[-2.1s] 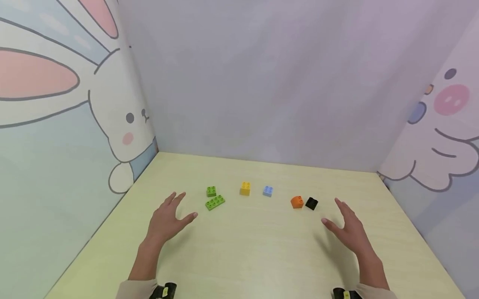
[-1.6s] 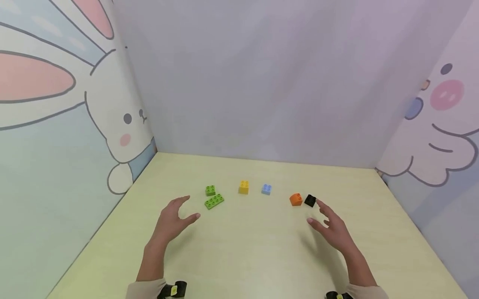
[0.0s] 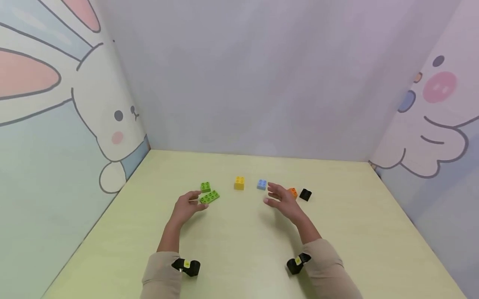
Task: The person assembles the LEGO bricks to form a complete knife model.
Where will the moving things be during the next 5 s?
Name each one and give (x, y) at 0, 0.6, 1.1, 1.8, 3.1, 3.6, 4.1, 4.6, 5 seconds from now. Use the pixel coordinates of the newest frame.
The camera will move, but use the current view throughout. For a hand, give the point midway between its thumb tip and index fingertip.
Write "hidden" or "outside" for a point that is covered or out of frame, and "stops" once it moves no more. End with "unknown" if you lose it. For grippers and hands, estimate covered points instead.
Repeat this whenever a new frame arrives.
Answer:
long green LEGO plate: (210, 198) (210, 198) (210, 198) (210, 198) (212, 198) (218, 198) (225, 198) (235, 200) (240, 201)
yellow LEGO brick: (239, 183) (239, 183) (239, 183) (240, 183) (242, 192) (246, 199) (251, 208) (254, 211) (255, 212)
left hand: (203, 200) (202, 201) (203, 202) (204, 204) (208, 204) (214, 204) (220, 203) (230, 204) (235, 204)
right hand: (267, 194) (255, 188) (248, 183) (242, 182) (246, 192) (250, 200) (254, 209) (258, 214) (258, 214)

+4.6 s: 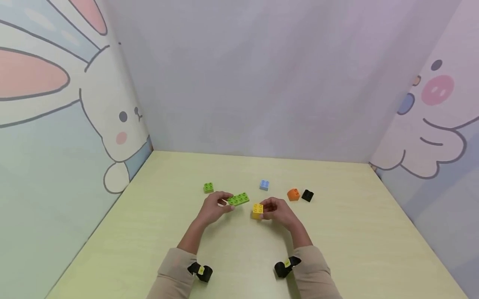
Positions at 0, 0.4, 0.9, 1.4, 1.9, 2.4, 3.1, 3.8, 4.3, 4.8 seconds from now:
long green LEGO plate: (239, 199) (243, 201) (250, 203) (257, 206) stops
left hand: (233, 204) (238, 204) (245, 205) (253, 208) (254, 209) stops
right hand: (261, 213) (261, 214) (261, 214) (262, 215) (262, 215) (262, 215) (262, 215) (262, 216) (264, 211) (272, 208)

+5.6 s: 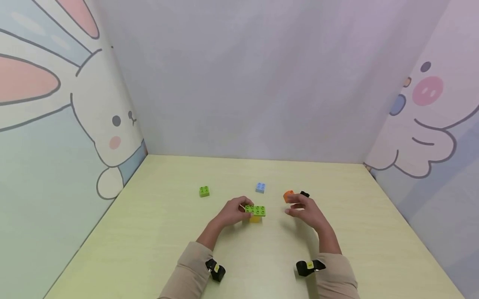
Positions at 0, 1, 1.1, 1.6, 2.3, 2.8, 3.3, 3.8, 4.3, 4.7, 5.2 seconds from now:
black LEGO brick: (305, 195) (305, 195) (305, 195) (303, 196) (304, 196) (305, 194) (300, 198) (288, 200) (276, 201) (269, 201) (262, 203)
right hand: (289, 207) (310, 199) (310, 198) (309, 197) (309, 201) (312, 199) (305, 202) (293, 204) (281, 206) (273, 205) (266, 207)

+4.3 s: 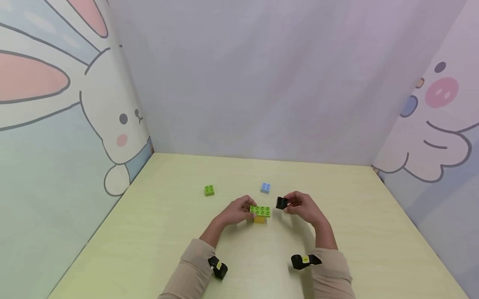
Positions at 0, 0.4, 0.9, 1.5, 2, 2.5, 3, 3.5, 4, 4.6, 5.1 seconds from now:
black LEGO brick: (281, 203) (275, 202) (267, 204) (262, 207) stops
right hand: (286, 207) (278, 207) (271, 208) (266, 209) (262, 210) (262, 211) (262, 212) (262, 212) (269, 201) (269, 189) (269, 186)

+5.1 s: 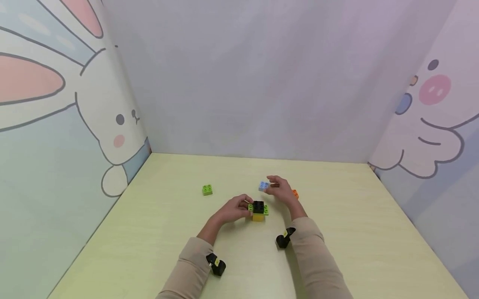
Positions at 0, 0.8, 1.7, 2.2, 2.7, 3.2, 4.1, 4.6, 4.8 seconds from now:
light blue LEGO brick: (263, 186) (265, 186) (266, 189) (269, 195) (265, 200) (262, 202) stops
right hand: (267, 185) (268, 187) (269, 192) (271, 197) (268, 202) (264, 204) stops

